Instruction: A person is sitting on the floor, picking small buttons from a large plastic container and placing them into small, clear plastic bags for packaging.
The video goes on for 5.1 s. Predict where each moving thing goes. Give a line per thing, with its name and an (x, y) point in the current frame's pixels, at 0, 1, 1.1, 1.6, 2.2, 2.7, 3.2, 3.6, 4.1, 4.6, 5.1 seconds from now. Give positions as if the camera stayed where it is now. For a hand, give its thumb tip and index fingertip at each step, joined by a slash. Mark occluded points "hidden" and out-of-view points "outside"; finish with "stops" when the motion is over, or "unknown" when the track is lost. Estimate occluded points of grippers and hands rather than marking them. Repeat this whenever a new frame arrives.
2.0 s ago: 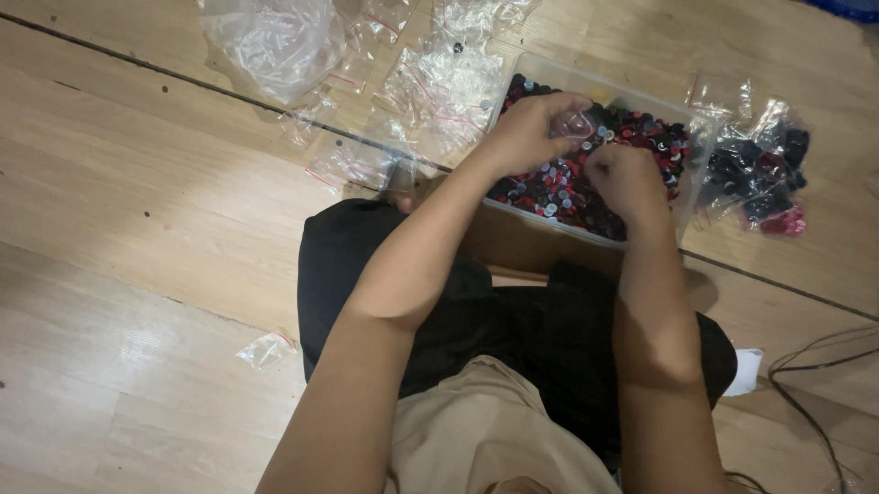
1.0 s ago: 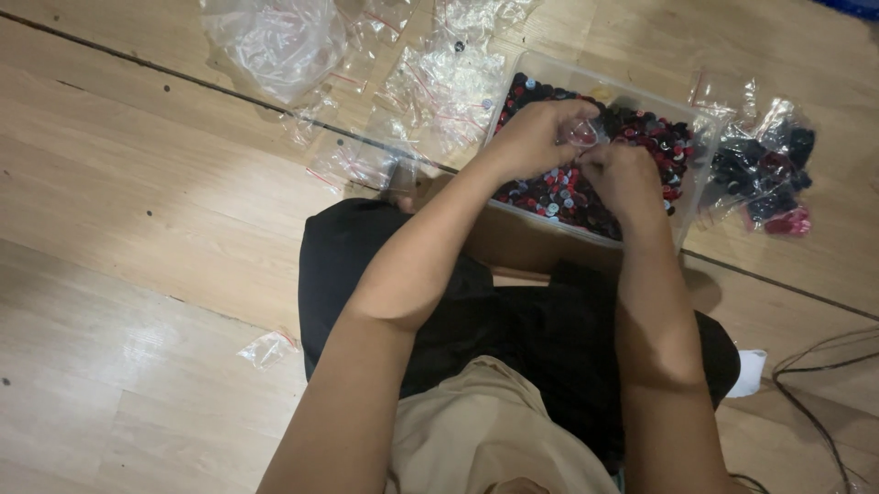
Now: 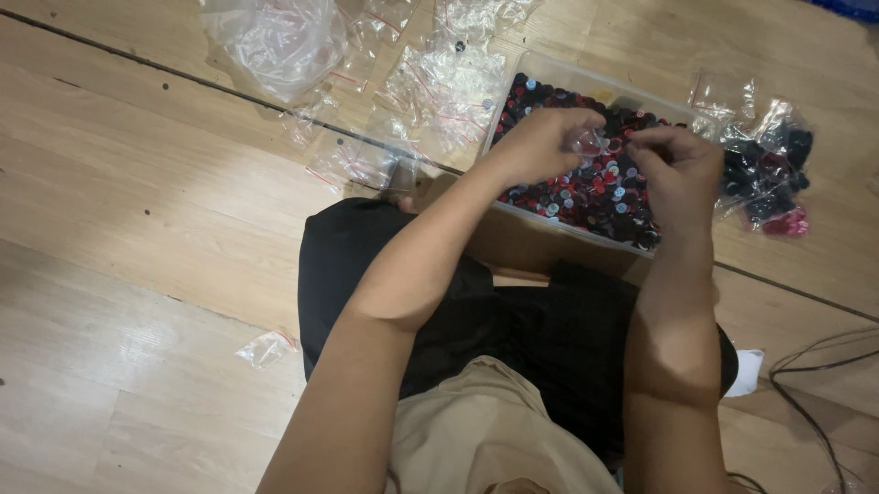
small clear zip bag of buttons: (586, 143) (583, 136) (583, 137) (597, 155) (598, 139) (595, 138) (615, 144) (616, 149) (665, 142) (730, 133) (735, 101)
small clear zip bag: hidden hidden hidden hidden hidden hidden hidden hidden hidden (424, 49) (518, 71)
left hand: (579, 161)/(601, 119) (574, 155)/(596, 113) (578, 157)/(597, 114) (588, 174)/(617, 135) (583, 159)/(625, 101) (605, 148)/(619, 122) (604, 132)/(610, 118) (605, 139)/(610, 140) (519, 75)/(491, 39) (452, 105)/(429, 74) (525, 67)/(522, 33)
right hand: (632, 147)/(634, 137) (621, 160)/(620, 145) (624, 159)/(623, 145) (633, 151)/(637, 139) (643, 132)/(638, 115) (618, 144)/(621, 135) (638, 139)/(640, 134) (627, 148)/(631, 142) (710, 132)/(708, 134) (717, 144)/(726, 132) (623, 145)/(627, 136)

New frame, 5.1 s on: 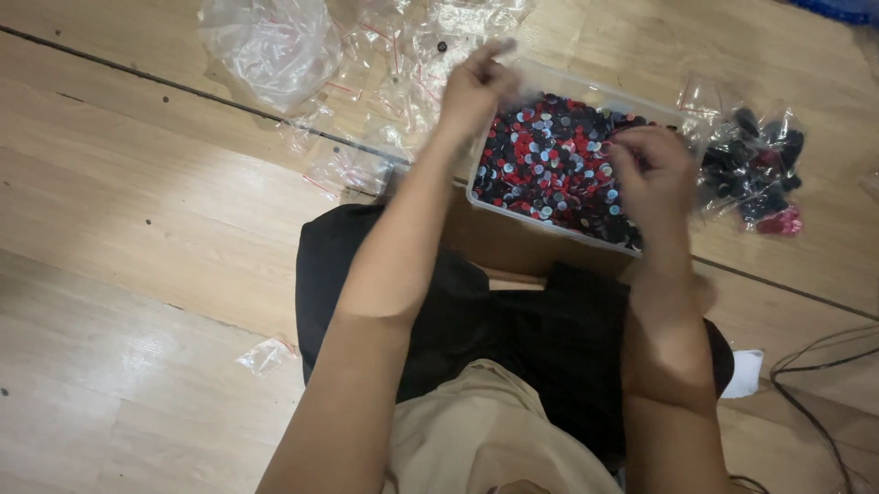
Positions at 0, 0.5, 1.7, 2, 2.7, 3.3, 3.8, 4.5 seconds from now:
small clear zip bag: (511, 80) (584, 154) (586, 157) (587, 153) (555, 159) (559, 146) (576, 156) (582, 164)
left hand: (518, 76)/(513, 42) (560, 160)/(603, 111) (578, 163)/(595, 134) (563, 144)/(567, 144) (557, 182)/(572, 150) (560, 170)/(575, 118) (579, 185)/(607, 116) (585, 158)/(607, 125)
right hand: (615, 149)/(618, 141) (595, 158)/(599, 157) (590, 157)/(594, 155) (602, 147)/(601, 151) (565, 177)/(565, 164) (600, 163)/(595, 164) (634, 152)/(635, 141) (585, 159)/(582, 153)

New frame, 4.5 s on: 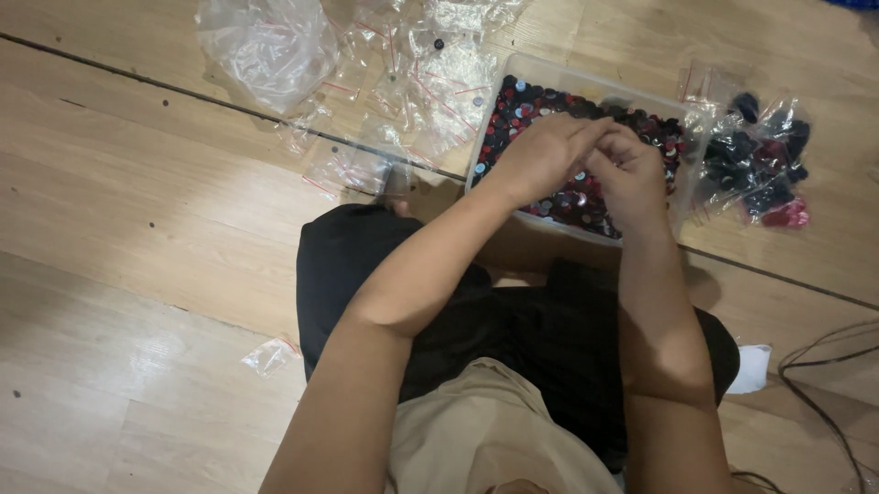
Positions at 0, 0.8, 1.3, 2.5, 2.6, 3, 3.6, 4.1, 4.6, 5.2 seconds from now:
small clear zip bag: (582, 159) (544, 106) (560, 128) (580, 144) (563, 121) (554, 117) (582, 159) (560, 129) (563, 145) (549, 121)
left hand: (586, 154)/(607, 119) (568, 121)/(561, 71) (569, 157)/(575, 106) (583, 175)/(593, 126) (581, 149)/(582, 96) (568, 145)/(566, 95) (582, 194)/(600, 141) (571, 154)/(574, 107) (568, 174)/(578, 132) (562, 144)/(561, 106)
right hand: (585, 154)/(582, 148) (550, 177)/(552, 159) (602, 162)/(599, 147) (624, 139)/(624, 122) (605, 149)/(608, 139) (579, 188)/(583, 182) (623, 158)/(620, 150) (571, 177)/(573, 163) (605, 144)/(606, 136) (558, 176)/(563, 166)

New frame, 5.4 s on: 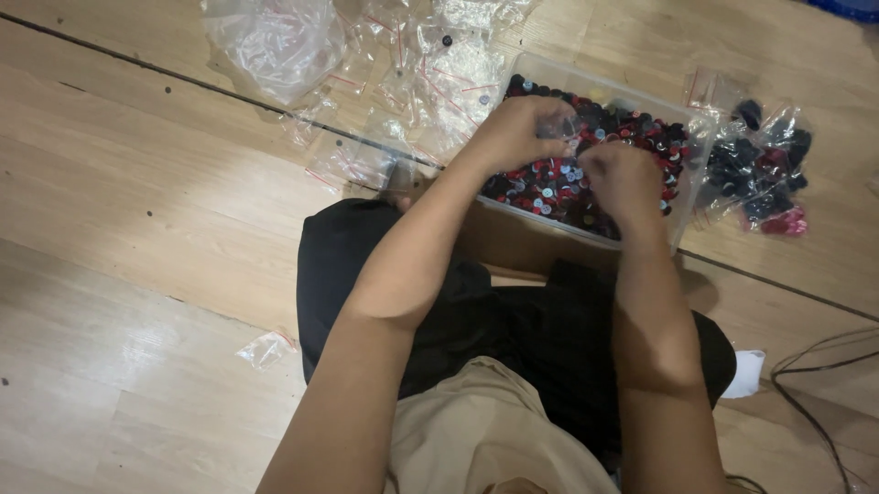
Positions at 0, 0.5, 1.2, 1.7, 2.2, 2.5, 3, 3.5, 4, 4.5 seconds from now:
small clear zip bag: (558, 128) (566, 133) (561, 132) (556, 120) (564, 144) (564, 132) (558, 125) (576, 150) (586, 158) (583, 149)
left hand: (567, 153)/(570, 113) (574, 162)/(580, 119) (565, 160)/(572, 118) (567, 145)/(568, 100) (568, 174)/(577, 122) (572, 161)/(579, 119) (569, 149)/(571, 105) (584, 177)/(591, 143) (592, 188)/(607, 155) (592, 178)/(602, 143)
right hand: (588, 162)/(583, 159) (602, 135)/(602, 122) (597, 150)/(601, 145) (549, 190)/(551, 177) (606, 145)/(609, 137) (598, 138)/(602, 128) (535, 191)/(530, 183) (629, 155)/(627, 143) (630, 148)/(626, 135) (626, 142)/(627, 128)

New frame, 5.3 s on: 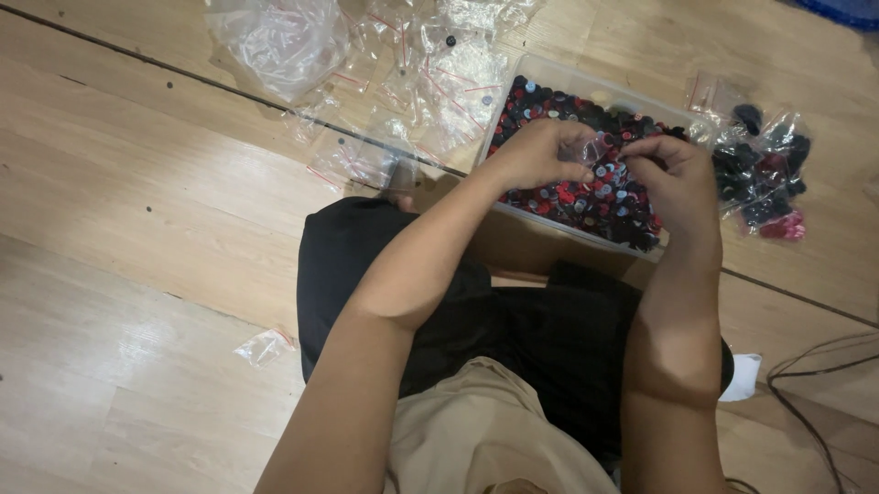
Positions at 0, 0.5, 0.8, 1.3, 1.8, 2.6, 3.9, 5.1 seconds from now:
small clear zip bag: (582, 151) (585, 158) (581, 146) (573, 145) (580, 154) (574, 152) (570, 139) (569, 136)
left hand: (590, 179)/(595, 142) (589, 188)/(599, 152) (588, 178)/(596, 135) (581, 173)/(586, 133) (586, 186)/(595, 147) (579, 183)/(587, 141) (578, 168)/(583, 125) (575, 162)/(577, 116)
right hand: (630, 159)/(625, 149) (623, 145)/(623, 136) (621, 147)/(619, 138) (615, 156)/(617, 149) (622, 147)/(622, 136) (616, 172)/(608, 160) (599, 146)/(602, 135) (612, 170)/(614, 160)

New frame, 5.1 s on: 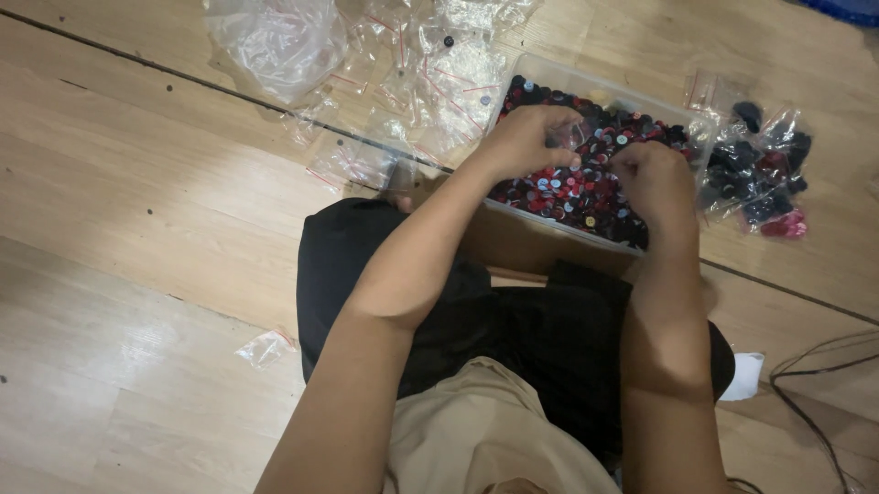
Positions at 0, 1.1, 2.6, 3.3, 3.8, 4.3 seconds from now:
small clear zip bag: (567, 136) (579, 163) (580, 162) (573, 153) stops
left hand: (573, 162)/(576, 116) (575, 193)/(590, 156) (581, 193)/(595, 158) (574, 185)/(585, 143) (575, 182)/(586, 141) (573, 180)/(584, 135)
right hand: (611, 169)/(613, 160) (609, 157)/(607, 149) (624, 152)/(626, 141) (614, 161)/(617, 147) (601, 165)/(606, 154) (598, 169)/(599, 159)

